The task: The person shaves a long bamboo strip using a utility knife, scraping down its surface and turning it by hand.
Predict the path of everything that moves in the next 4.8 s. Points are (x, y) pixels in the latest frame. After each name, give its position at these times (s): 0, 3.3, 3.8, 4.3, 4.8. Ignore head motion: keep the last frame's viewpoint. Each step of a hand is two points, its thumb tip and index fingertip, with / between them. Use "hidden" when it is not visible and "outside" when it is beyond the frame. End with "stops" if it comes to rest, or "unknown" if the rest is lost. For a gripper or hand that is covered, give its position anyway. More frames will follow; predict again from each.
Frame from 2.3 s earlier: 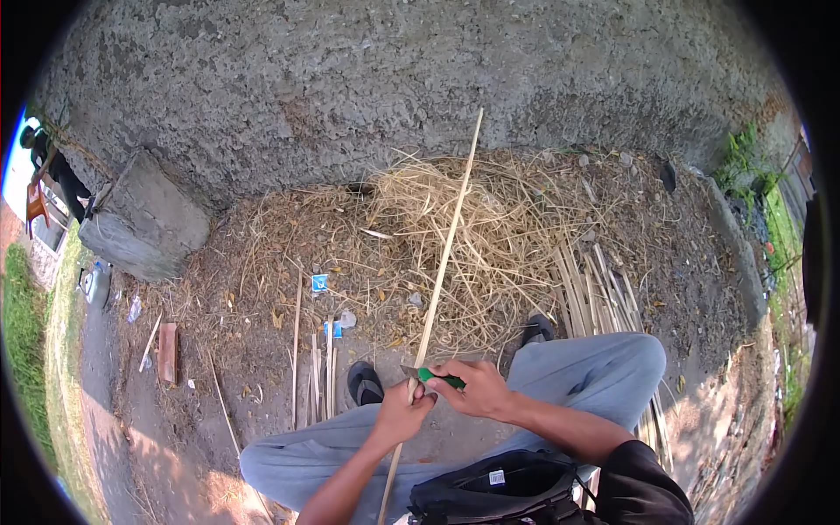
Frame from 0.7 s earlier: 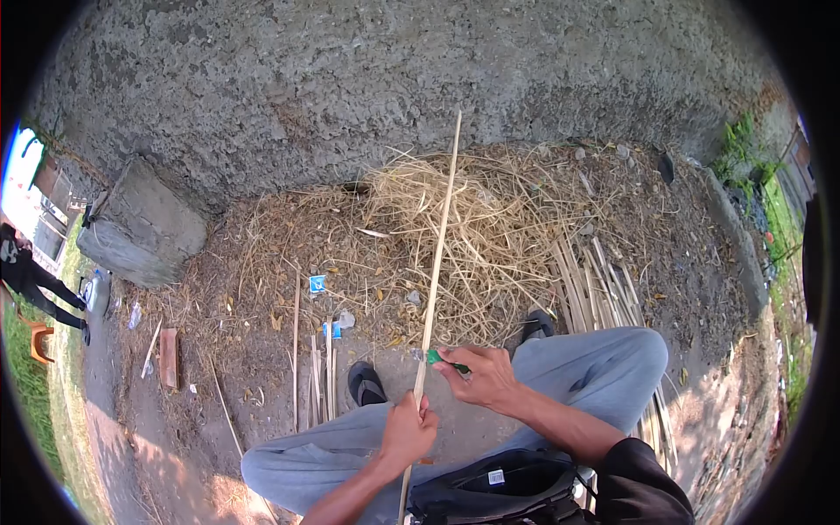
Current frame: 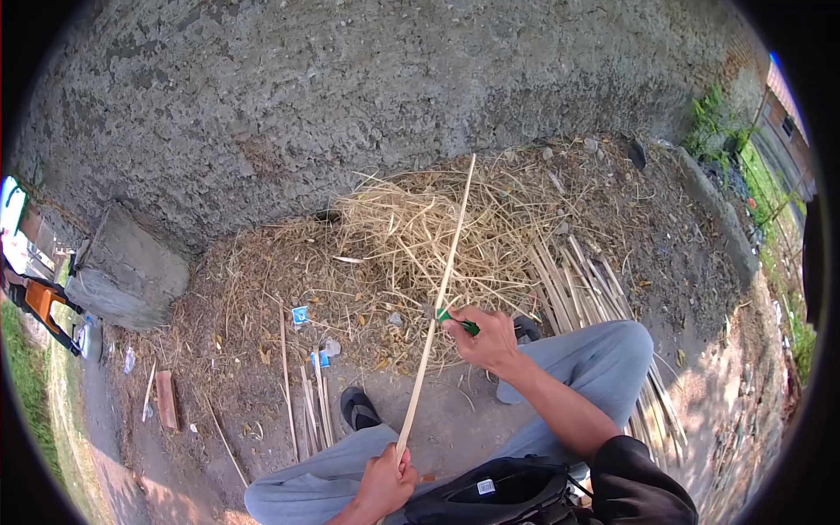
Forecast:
long bamboo strip: (428, 344) hidden hidden (364, 383) (402, 340)
green utility knife: (451, 319) hidden hidden (445, 323) (438, 344)

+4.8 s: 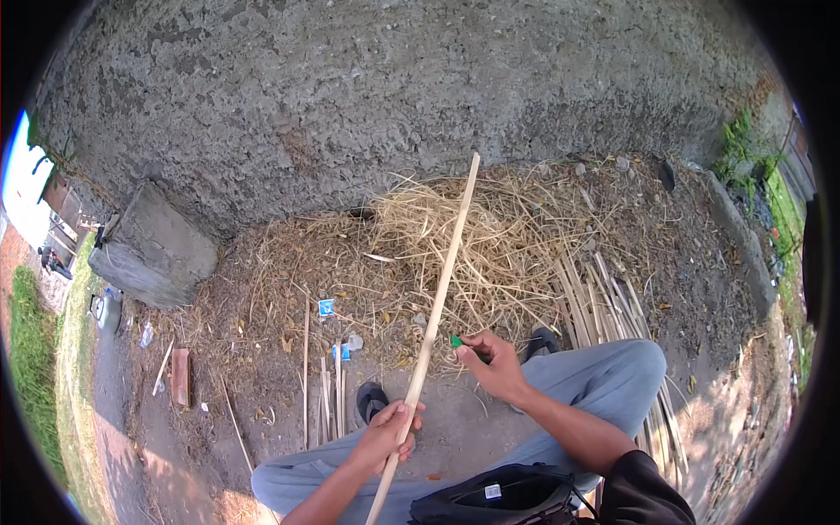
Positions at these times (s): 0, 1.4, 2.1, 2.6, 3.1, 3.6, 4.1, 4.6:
long bamboo strip: (429, 339) (426, 336) (448, 343) (432, 341) (466, 353) (420, 363) (422, 336) hidden
green utility knife: (463, 345) (440, 389) (472, 339) (441, 388) (495, 310) (443, 384) (433, 398) (430, 394)
left hand: (405, 407)/(422, 410) (414, 402)/(429, 419) (419, 410)/(442, 423) (415, 406)/(435, 410) (422, 442)/(434, 451) (399, 426)/(417, 435) (403, 415)/(420, 426) unknown
right hand: (461, 352)/(462, 347) (442, 396)/(447, 388) (470, 343)/(479, 342) (442, 394)/(451, 388) (491, 312)/(499, 315) (444, 384)/(455, 383) (431, 405)/(439, 397) (428, 400)/(431, 389)

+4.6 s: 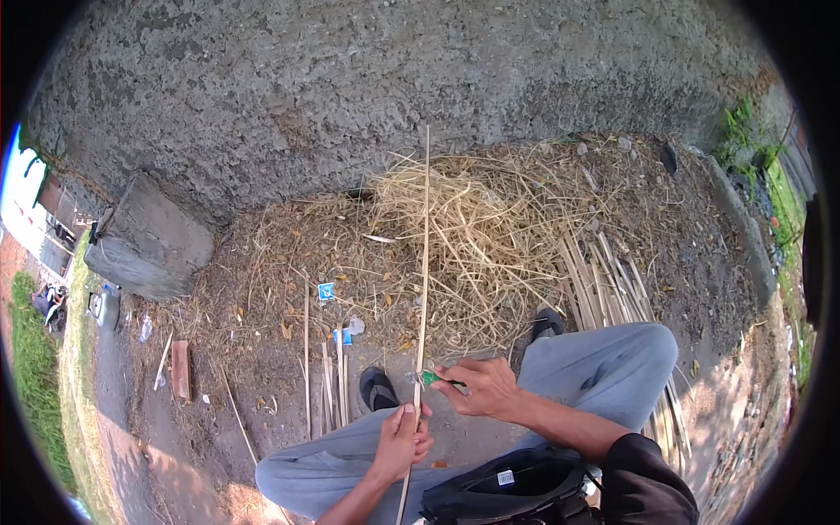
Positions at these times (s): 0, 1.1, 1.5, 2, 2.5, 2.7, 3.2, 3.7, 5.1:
long bamboo strip: hidden (436, 329) (446, 342) (444, 338) (470, 351) (477, 344) (478, 346) (473, 343) (448, 324)
green utility knife: (438, 379) (447, 385) (465, 337) (455, 374) (501, 302) (518, 279) (520, 272) (527, 290) (461, 367)
right hand: (437, 385)/(440, 374) (447, 393)/(451, 381) (463, 341)/(469, 334) (455, 380)/(462, 370) (496, 305)/(504, 305) (514, 280)/(523, 283) (513, 276)/(520, 276) (528, 271)/(521, 283) (469, 363)/(474, 361)

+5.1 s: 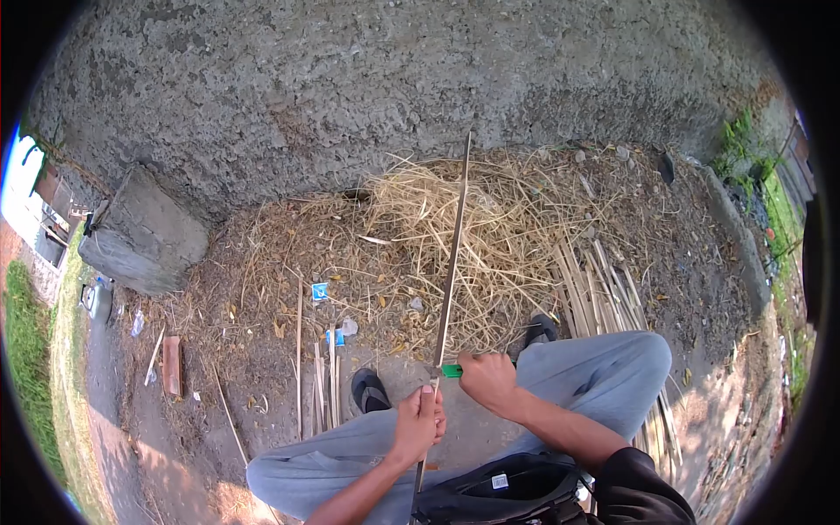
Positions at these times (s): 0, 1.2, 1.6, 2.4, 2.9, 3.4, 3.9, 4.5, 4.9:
long bamboo strip: (444, 328) (471, 336) (414, 330) (451, 339) (455, 340) (423, 339) (443, 299) (448, 325) (431, 325)
green utility knife: (455, 371) (538, 228) (447, 365) (471, 309) (503, 247) (517, 284) (486, 330) stops
left hand: (429, 386)/(439, 404) (403, 456)/(410, 473) (398, 402)/(412, 418) (434, 423)/(440, 440) (396, 459)/(399, 470) (384, 463)/(378, 461) (413, 414)/(401, 408) (434, 411)/(435, 414) (421, 410)/(423, 409)
right hand: (464, 367)/(468, 366) (538, 243)/(539, 246) (460, 366)/(460, 358) (484, 318)/(486, 314) (513, 260)/(515, 261) (510, 299)/(522, 300) (460, 341)/(470, 343) (471, 327)/(468, 318) (486, 337)/(494, 304)

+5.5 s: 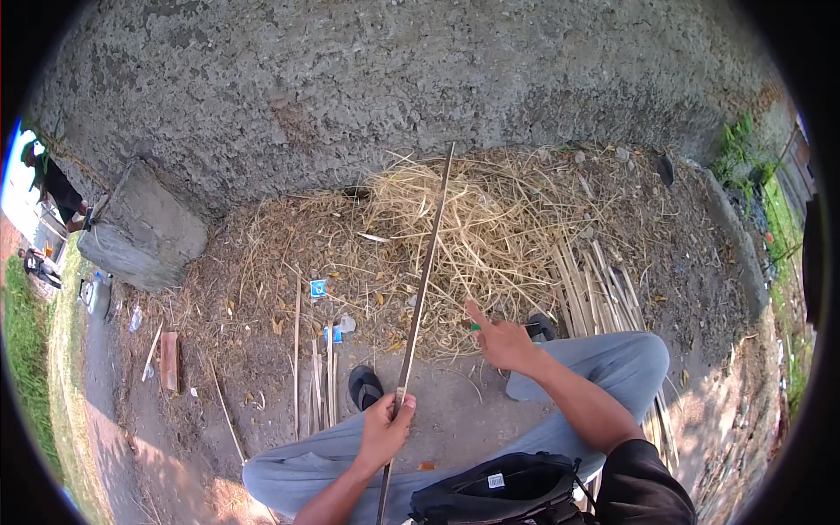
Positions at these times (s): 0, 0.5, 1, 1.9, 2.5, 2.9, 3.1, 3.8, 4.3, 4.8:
long bamboo strip: (415, 331) (435, 322) (432, 311) (428, 321) (428, 341) (429, 333) (434, 325) (426, 319) (423, 333) (435, 336)
green utility knife: (479, 327) (474, 326) (482, 327) (442, 371) (443, 376) (446, 373) (443, 375) (443, 367) (441, 366) (453, 323)
left hand: (413, 403)/(414, 404) (414, 403)/(431, 408) (410, 397)/(425, 397) (423, 402)/(420, 394) (440, 405)/(423, 406) (435, 407)/(423, 402) (439, 407)/(425, 403) (443, 409)/(421, 401) (443, 409)/(428, 396) (443, 419)/(431, 408)
right hand: (480, 337)/(472, 303) (465, 329)/(470, 315) (475, 330)/(475, 309) (442, 379)/(445, 364) (457, 381)/(459, 372) (459, 372)/(464, 370) (453, 372)/(459, 370) (450, 366)/(452, 364) (450, 361)/(454, 364) (464, 326)/(466, 329)

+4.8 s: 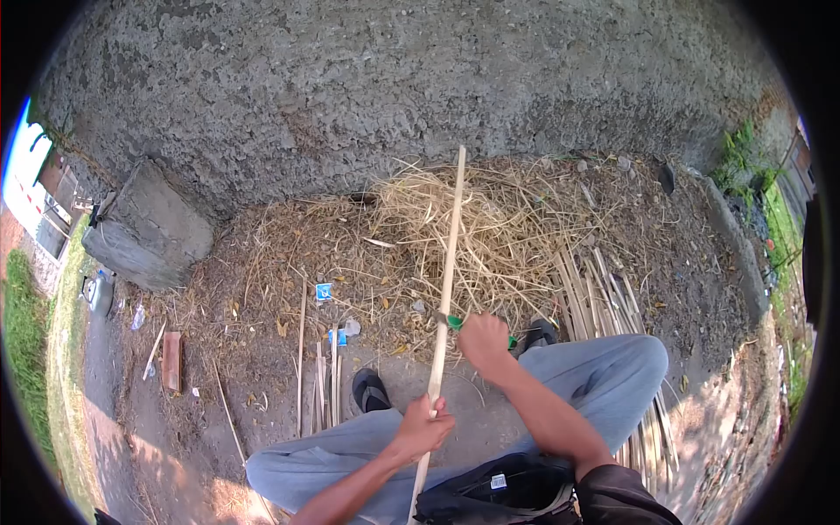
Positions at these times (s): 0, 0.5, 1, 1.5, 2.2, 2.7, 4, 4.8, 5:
long bamboo strip: (441, 336) (436, 311) (431, 317) (417, 314) (452, 316) (461, 317) (424, 315) (431, 311) (422, 307)
green utility knife: (458, 324) (458, 362) (451, 357) (440, 343) (482, 250) (540, 223) (438, 355) (447, 310) (439, 293)
left hand: (448, 418)/(437, 406) (450, 406)/(432, 395) (446, 406)/(431, 394) (441, 406)/(425, 393) (441, 434)/(430, 423) (423, 449)/(411, 445) (429, 394)/(421, 388) (434, 404)/(424, 398) (427, 403)/(415, 396)
right hand: (469, 328)/(471, 331) (471, 361)/(474, 362) (460, 356)/(463, 356) (450, 340)/(454, 342) (486, 255)/(488, 260) (538, 230)/(538, 232) (441, 351)/(447, 351) (455, 309)/(458, 312) (448, 293)/(451, 296)

